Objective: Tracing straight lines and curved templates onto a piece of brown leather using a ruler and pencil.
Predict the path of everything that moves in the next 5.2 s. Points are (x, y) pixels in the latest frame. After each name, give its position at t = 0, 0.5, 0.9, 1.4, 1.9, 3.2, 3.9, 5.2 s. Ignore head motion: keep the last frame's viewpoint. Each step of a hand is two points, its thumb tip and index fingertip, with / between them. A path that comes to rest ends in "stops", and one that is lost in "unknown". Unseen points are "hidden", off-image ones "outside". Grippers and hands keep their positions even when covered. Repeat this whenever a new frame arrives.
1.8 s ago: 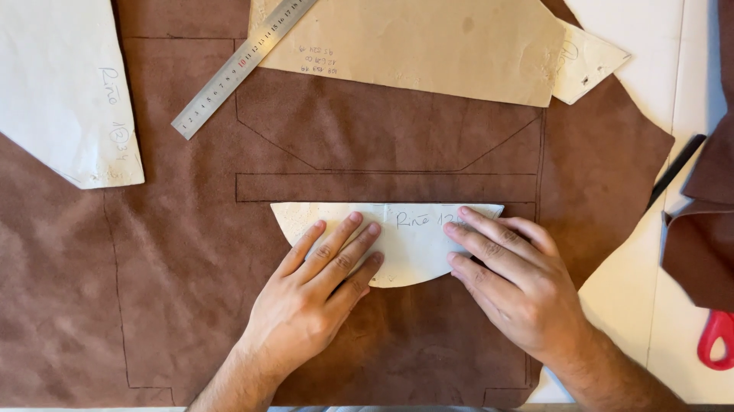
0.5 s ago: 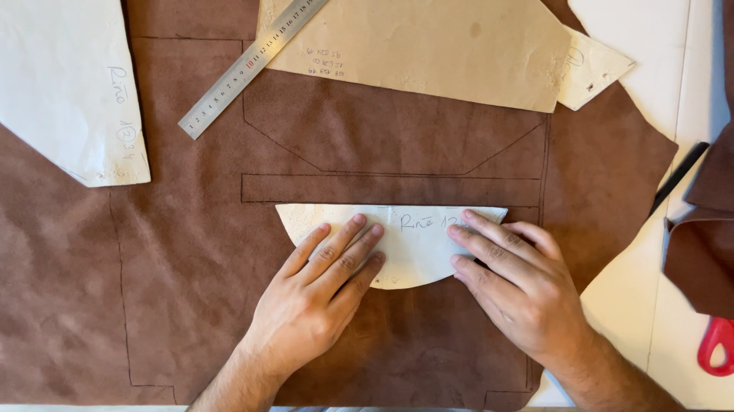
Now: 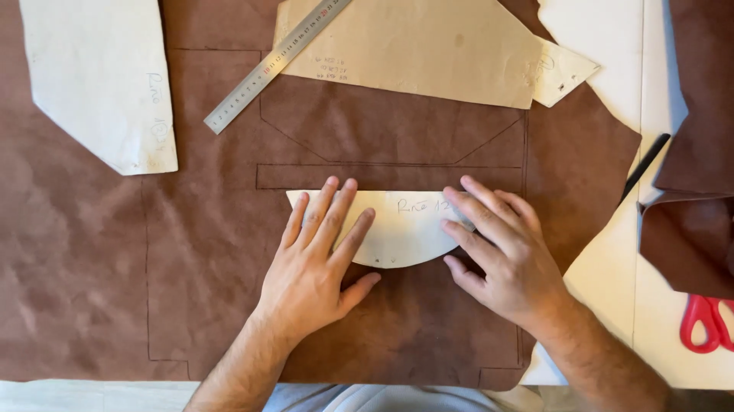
black pen: (643, 166) (643, 166) (643, 166) (643, 166) (643, 166) (698, 180) (560, 171) (627, 167)
left hand: (378, 270)/(370, 214) (381, 273)/(368, 213) (384, 281)/(367, 238) (387, 298)/(374, 262) (391, 295)/(384, 263) (380, 286)/(376, 266) (404, 276)/(410, 217) (443, 299)/(468, 240)
right hand: (448, 249)/(447, 230) (449, 253)/(447, 223) (449, 251)/(450, 224) (448, 250)/(449, 225) (451, 252)/(452, 223) (707, 158)/(714, 133) (561, 191)/(525, 169) (600, 183)/(588, 170)

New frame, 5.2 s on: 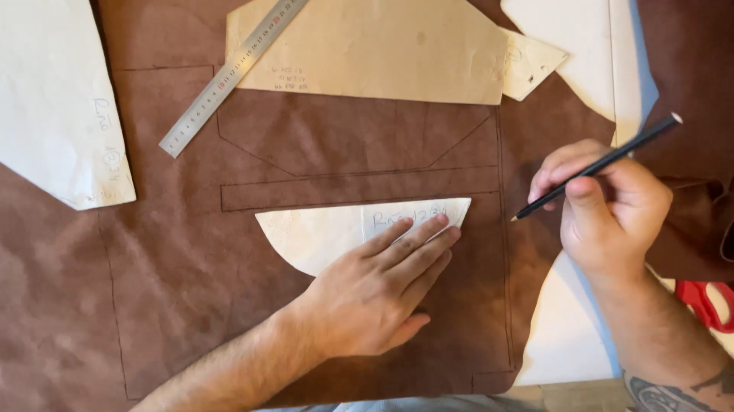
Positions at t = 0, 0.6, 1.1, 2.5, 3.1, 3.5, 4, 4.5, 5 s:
black pen: (596, 167) (581, 208) (552, 211) (549, 210) (551, 210) (549, 211) (533, 214) (553, 206) (549, 209)
left hand: (423, 314)/(443, 251) (445, 300)/(459, 231) (447, 298)/(458, 230) (447, 297)/(458, 230) (447, 296)/(459, 231) (446, 295)/(458, 230) (449, 292)/(460, 229) (451, 291)/(462, 225) (451, 290)/(463, 223)
right hand: (571, 185)/(559, 169) (559, 214)/(533, 199) (500, 193)/(502, 202) (495, 192)/(497, 201) (495, 191)/(499, 201) (495, 191)/(498, 200) (482, 196)/(486, 201) (497, 195)/(504, 201) (494, 193)/(502, 201)

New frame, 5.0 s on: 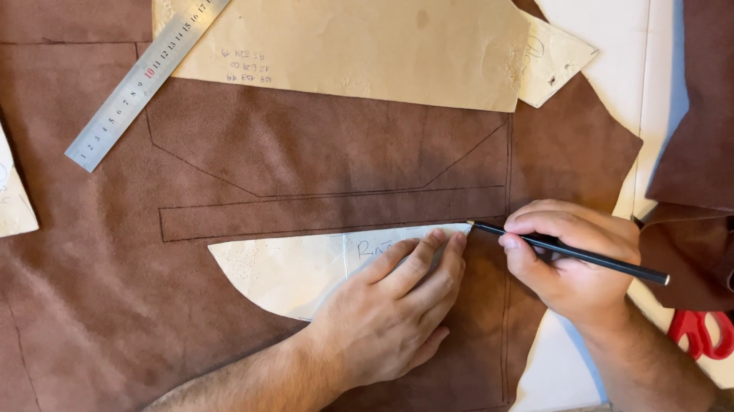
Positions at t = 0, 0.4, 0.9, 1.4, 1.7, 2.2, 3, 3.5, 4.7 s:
black pen: (569, 251) (527, 257) (517, 254) (516, 259) (455, 262) (333, 268) (244, 263) (247, 257) (236, 253)
left hand: (445, 328)/(463, 255) (444, 326)/(462, 257) (375, 273)/(384, 276) (313, 309)/(334, 285) (309, 308)/(329, 282) (300, 311)/(313, 277) (292, 312)/(268, 273) (240, 333)/(243, 272) (247, 328)/(244, 271)
right hand: (504, 225)/(511, 232) (472, 232)/(475, 235) (460, 237)/(467, 236) (455, 235)/(463, 233) (397, 245)/(409, 244) (283, 254)/(297, 256) (200, 258)/(214, 255) (206, 256)/(222, 245) (199, 255)/(210, 241)

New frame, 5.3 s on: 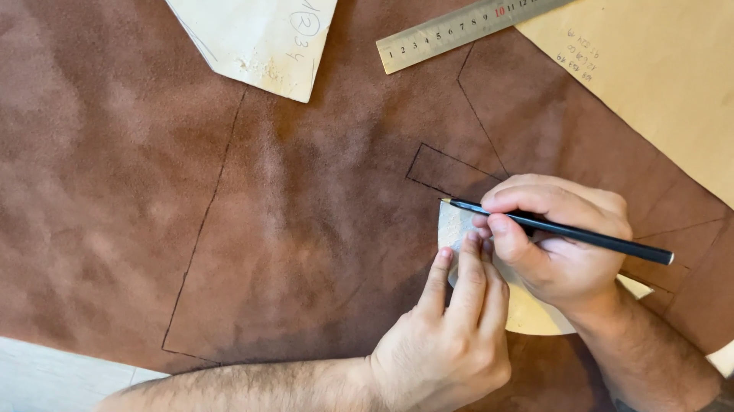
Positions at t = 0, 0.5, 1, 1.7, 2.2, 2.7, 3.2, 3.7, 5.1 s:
black pen: (557, 229) (556, 229) (556, 234) (559, 242) (556, 247) (692, 210) (552, 283) outside (683, 402)
left hand: (497, 315)/(497, 249) (497, 315)/(497, 253) (480, 306)/(487, 259) (483, 305)/(488, 258) (485, 310)/(487, 267) (465, 247)/(450, 262) (462, 251)/(467, 241) (486, 249)/(493, 250) (480, 242)/(477, 251)
right hand: (494, 206)/(492, 211) (493, 207)/(489, 208) (490, 221)/(487, 219) (489, 230)/(489, 232) (488, 238)/(486, 244) (664, 214)/(623, 210) (536, 279)/(509, 269) outside (649, 403)/(610, 375)

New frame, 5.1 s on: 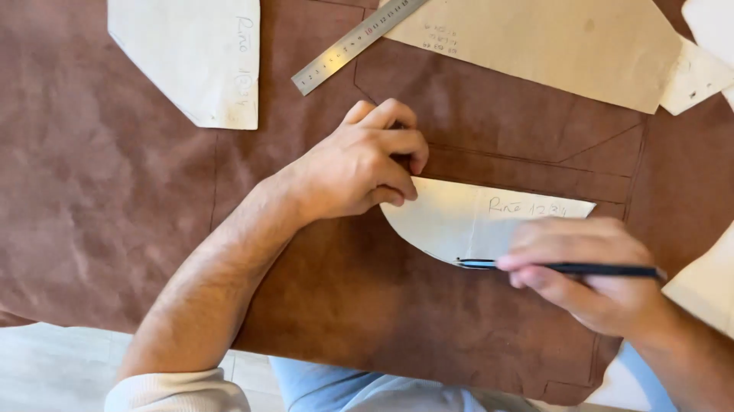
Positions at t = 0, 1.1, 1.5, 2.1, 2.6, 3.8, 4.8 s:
black pen: (560, 268) (441, 202) (442, 203) (445, 205) (460, 208) (469, 222) (488, 211)
left hand: (410, 195)/(406, 201) (408, 197)/(403, 201) (408, 195)/(406, 200) (408, 201)/(414, 198) (405, 199)/(413, 196) (412, 226)/(397, 205) (414, 227)/(399, 200)
right hand: (529, 273)/(508, 265) (417, 202)/(412, 201) (416, 202)/(413, 202) (417, 204)/(414, 208) (431, 212)/(425, 219) (439, 228)/(438, 233) (464, 229)/(456, 233)

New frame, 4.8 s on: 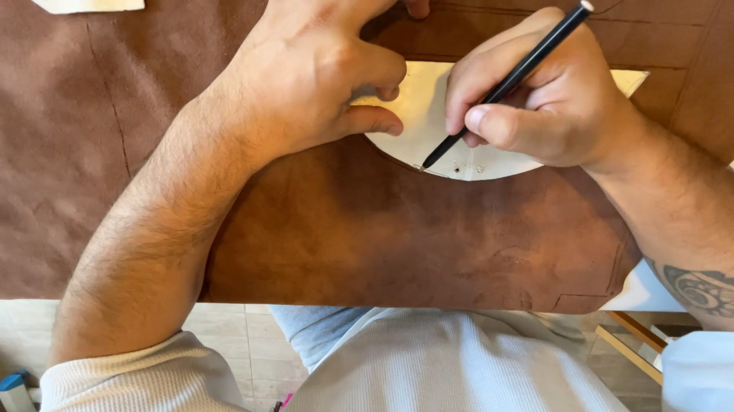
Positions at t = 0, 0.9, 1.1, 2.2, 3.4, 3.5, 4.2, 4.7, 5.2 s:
black pen: (506, 87) (500, 115) (511, 108) (519, 106) (515, 110) (531, 93) (549, 122) (551, 118) (553, 117)
left hand: (400, 131)/(373, 95) (431, 125)/(406, 137) (417, 120)/(395, 148) (427, 121)/(427, 116) (433, 122)/(428, 116) (437, 121)/(412, 131) (462, 157)/(455, 163) (467, 160)/(458, 136) (467, 160)/(458, 143)
right hand: (470, 121)/(457, 131) (456, 136)/(452, 144) (474, 134)/(465, 144) (484, 136)/(474, 148) (484, 137)/(474, 148) (498, 125)/(485, 138) (510, 144)/(506, 151) stops

